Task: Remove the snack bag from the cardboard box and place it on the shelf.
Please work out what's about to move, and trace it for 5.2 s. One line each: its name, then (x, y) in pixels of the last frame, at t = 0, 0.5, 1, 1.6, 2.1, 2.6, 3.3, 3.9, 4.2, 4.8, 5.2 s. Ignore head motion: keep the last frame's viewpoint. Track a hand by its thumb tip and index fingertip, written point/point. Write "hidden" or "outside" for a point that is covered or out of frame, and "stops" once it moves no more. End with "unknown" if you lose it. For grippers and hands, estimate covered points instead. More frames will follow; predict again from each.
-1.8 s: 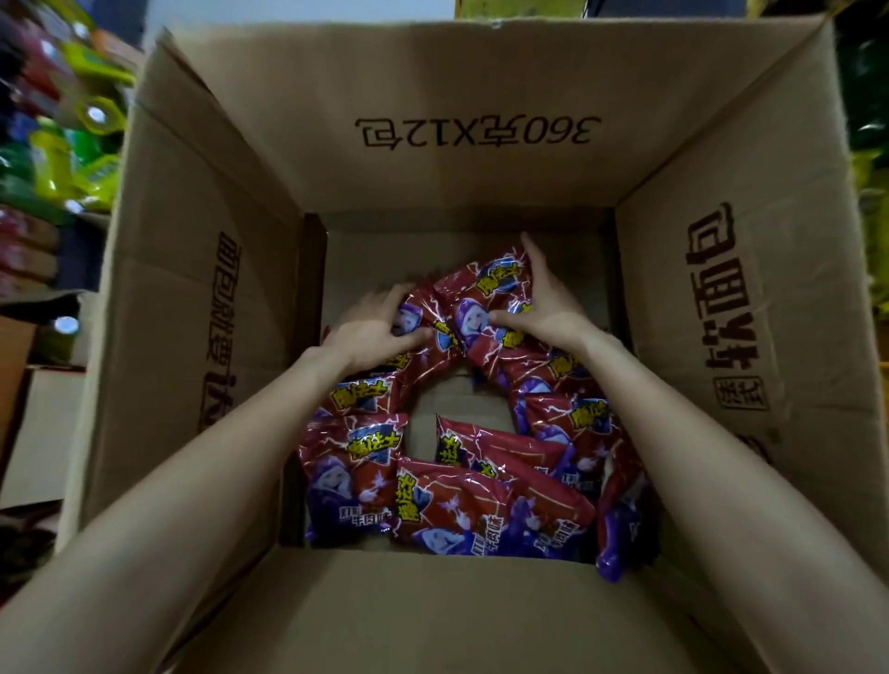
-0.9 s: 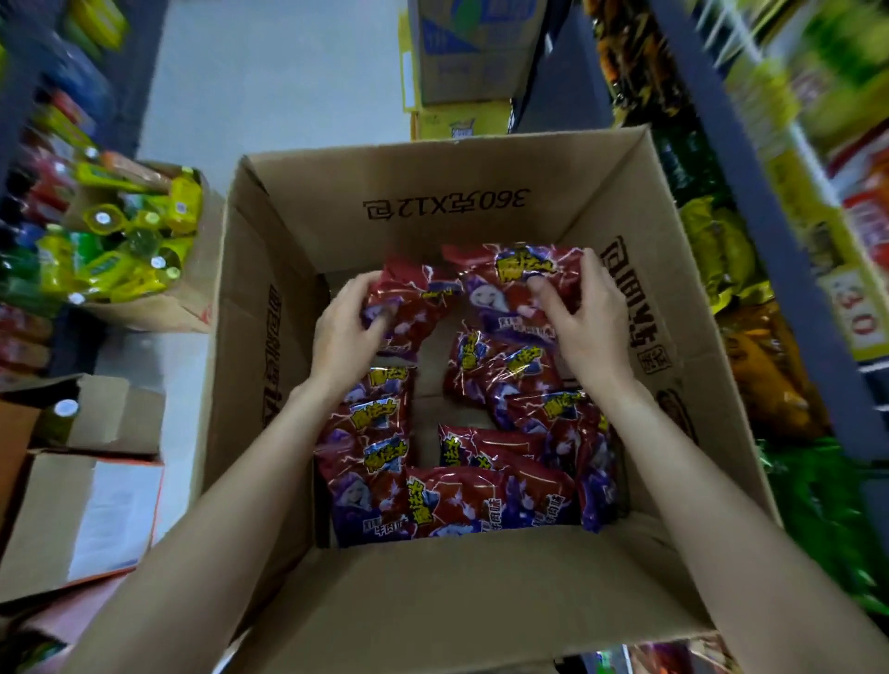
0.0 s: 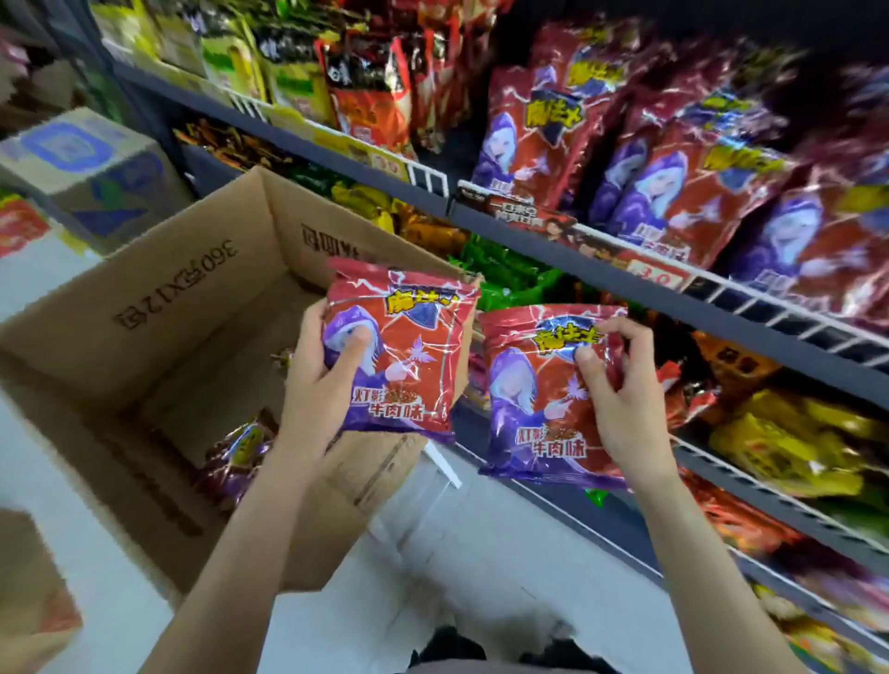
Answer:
red and purple snack bag: (396, 350) (869, 454) outside outside outside outside outside stops
red and purple snack bag: (553, 396) outside outside outside outside outside outside stops
left hand: (373, 324)/(355, 304) (882, 476)/(849, 389) outside outside outside outside outside (820, 560)/(772, 525) (430, 513)/(445, 486) (245, 400)/(242, 386) (248, 417)/(227, 419)
right hand: (581, 350)/(595, 329) outside outside outside outside outside outside outside/(875, 501) (570, 455)/(548, 453) (308, 340)/(292, 334) (306, 362)/(281, 342)

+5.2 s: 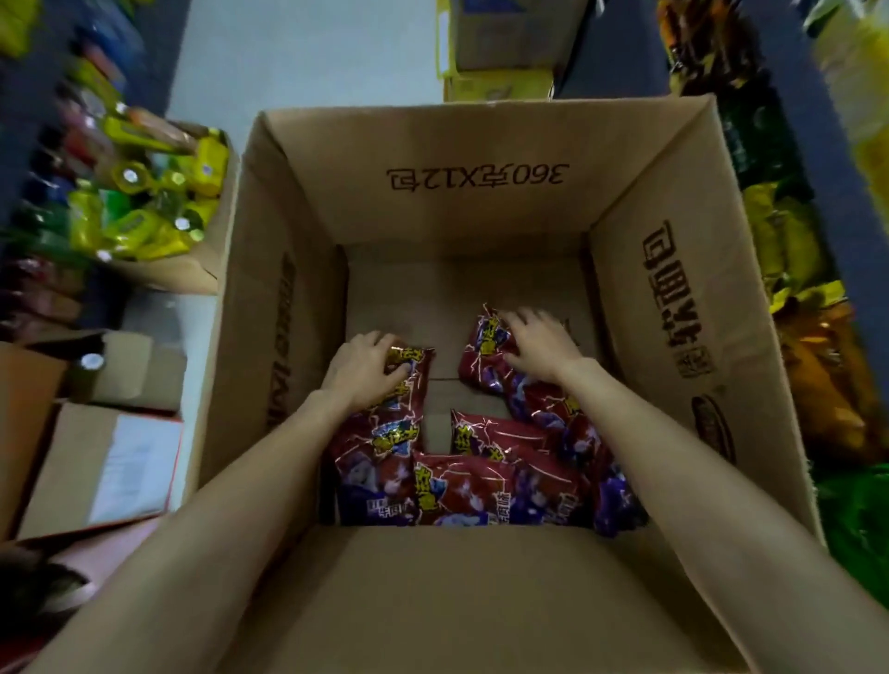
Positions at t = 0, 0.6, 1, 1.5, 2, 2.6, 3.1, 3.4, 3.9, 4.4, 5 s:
red and purple snack bag: (396, 378) (405, 383) (409, 289) (463, 374) outside hidden hidden hidden hidden hidden hidden
red and purple snack bag: (497, 354) (496, 368) (562, 262) (672, 485) outside hidden hidden hidden hidden hidden hidden
left hand: (409, 361)/(394, 335) (418, 366)/(411, 341) (385, 249)/(376, 256) (430, 409)/(412, 280) outside unknown
right hand: (502, 356)/(503, 307) (489, 365)/(491, 326) (568, 250)/(592, 226) (751, 465)/(800, 415) outside unknown

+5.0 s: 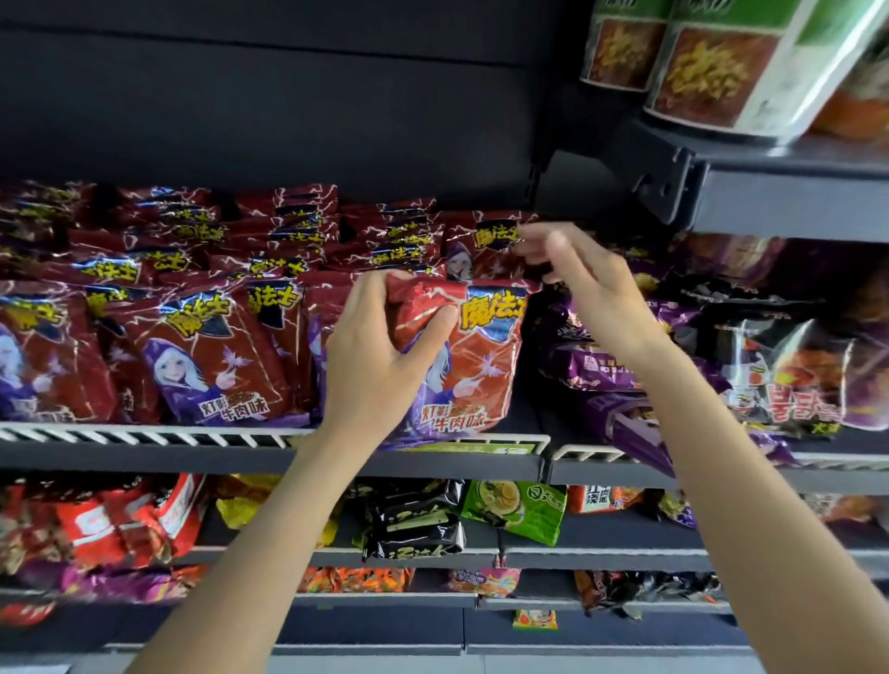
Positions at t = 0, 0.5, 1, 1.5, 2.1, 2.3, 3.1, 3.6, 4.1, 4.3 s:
red and purple snack bag: (456, 361) (525, 319) (496, 285) (514, 257) (517, 238) (478, 241) (490, 280) (497, 280) hidden hidden
left hand: (452, 308)/(417, 288) (438, 316)/(419, 259) (436, 385)/(405, 291) (434, 404)/(419, 288) (434, 402)/(418, 290) (433, 401)/(417, 288) (426, 398)/(401, 288) (309, 367)/(294, 324) outside outside
right hand: (541, 240)/(516, 228) (537, 283)/(567, 243) (498, 243)/(531, 220) (536, 204)/(578, 185) (531, 210)/(558, 191) (486, 222)/(505, 187) (510, 263)/(511, 224) (421, 333)/(401, 310) outside outside

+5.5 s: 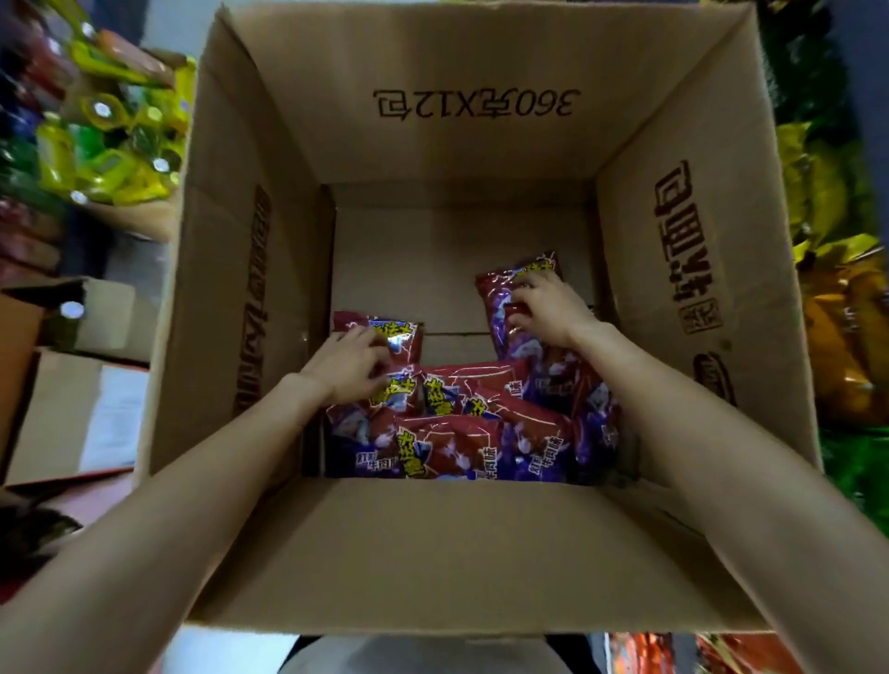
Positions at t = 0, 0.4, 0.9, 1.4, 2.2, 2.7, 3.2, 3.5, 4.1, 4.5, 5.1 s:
pair of red and purple snack bags: (372, 396) (379, 369) (378, 379) (372, 401) (260, 484) hidden hidden hidden hidden hidden hidden
red and purple snack bag: (521, 308) (519, 299) (506, 294) (484, 304) (640, 422) outside hidden hidden hidden hidden hidden
left hand: (393, 374)/(392, 357) (403, 335)/(395, 293) (396, 338)/(388, 295) (366, 386)/(385, 320) (321, 324)/(294, 245) unknown
right hand: (508, 316)/(508, 292) (505, 306)/(539, 247) (508, 313)/(531, 228) (494, 312)/(511, 263) (799, 377)/(758, 409) unknown

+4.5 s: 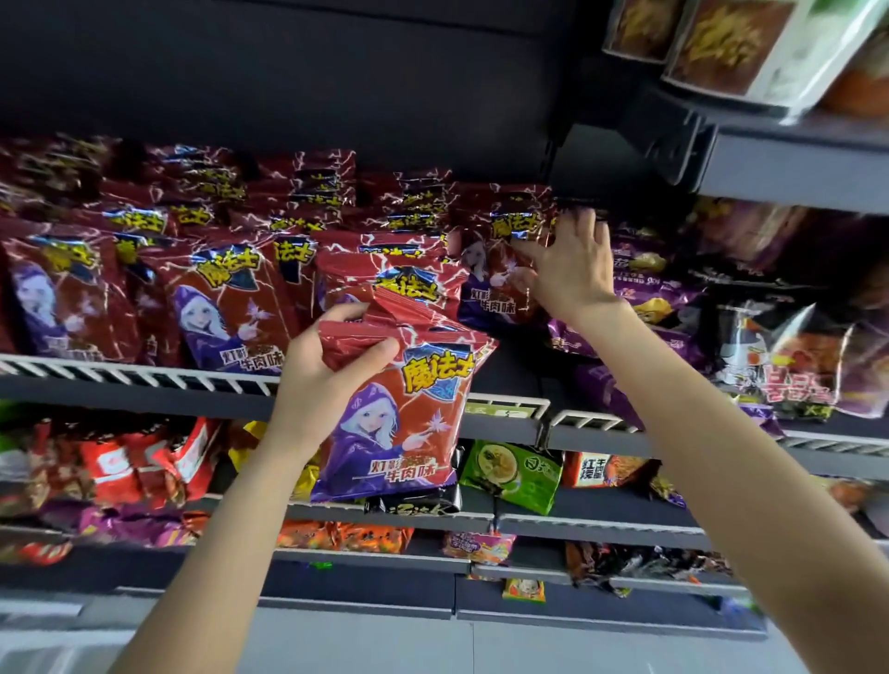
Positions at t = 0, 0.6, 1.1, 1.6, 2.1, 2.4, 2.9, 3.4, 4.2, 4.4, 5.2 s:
pair of red and purple snack bags: (400, 403) (463, 412) (587, 296) (546, 301) (533, 305) (543, 303) (555, 298) stops
red and purple snack bag: (503, 267) (543, 239) (543, 239) (543, 239) (543, 239) (543, 239) (543, 239) hidden hidden hidden hidden
left hand: (402, 345)/(384, 310) (438, 351)/(423, 321) (552, 250)/(543, 207) (556, 255)/(515, 198) (544, 344)/(528, 261) (530, 345)/(538, 262) (377, 431)/(384, 413) outside outside outside outside
right hand: (517, 260)/(520, 231) (538, 330)/(524, 294) (626, 264)/(602, 272) (558, 316)/(562, 248) (568, 307)/(562, 272) (561, 321)/(545, 292) (462, 354)/(447, 350) outside outside outside outside

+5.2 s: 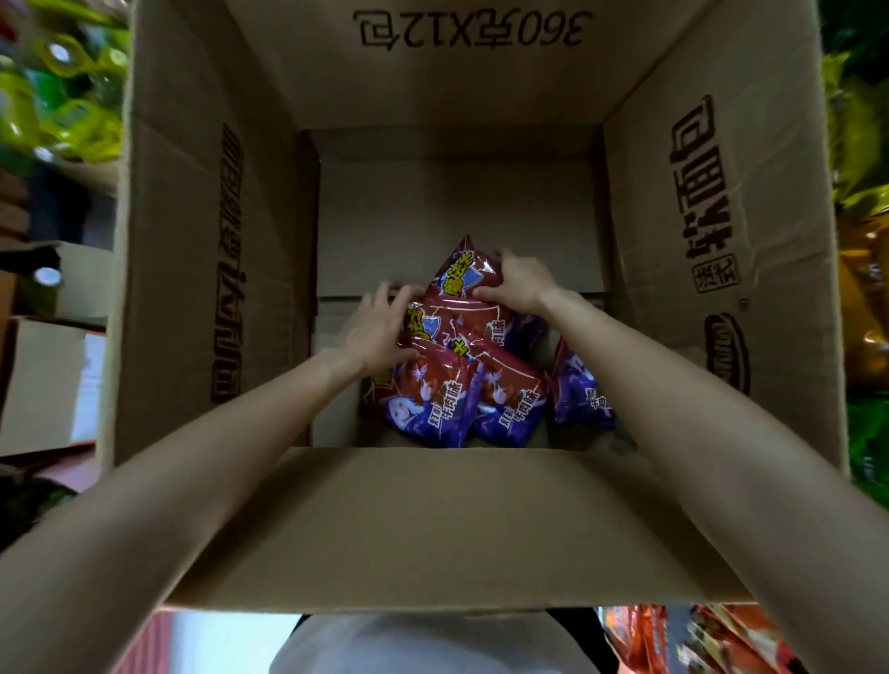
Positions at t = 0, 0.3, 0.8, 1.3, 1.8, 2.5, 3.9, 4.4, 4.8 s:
red and purple snack bag: (424, 393) (425, 388) (420, 371) (419, 372) (495, 324) outside hidden hidden hidden
pair of red and purple snack bags: (469, 303) (463, 300) (487, 283) (487, 275) outside outside hidden hidden hidden
left hand: (419, 353)/(422, 287) (420, 349)/(378, 284) (397, 340)/(396, 322) (398, 369)/(402, 322) (486, 192)/(492, 155) outside unknown
right hand: (466, 291)/(494, 256) (465, 316)/(494, 256) (505, 294)/(514, 236) (495, 293)/(513, 224) (881, 420)/outside outside unknown

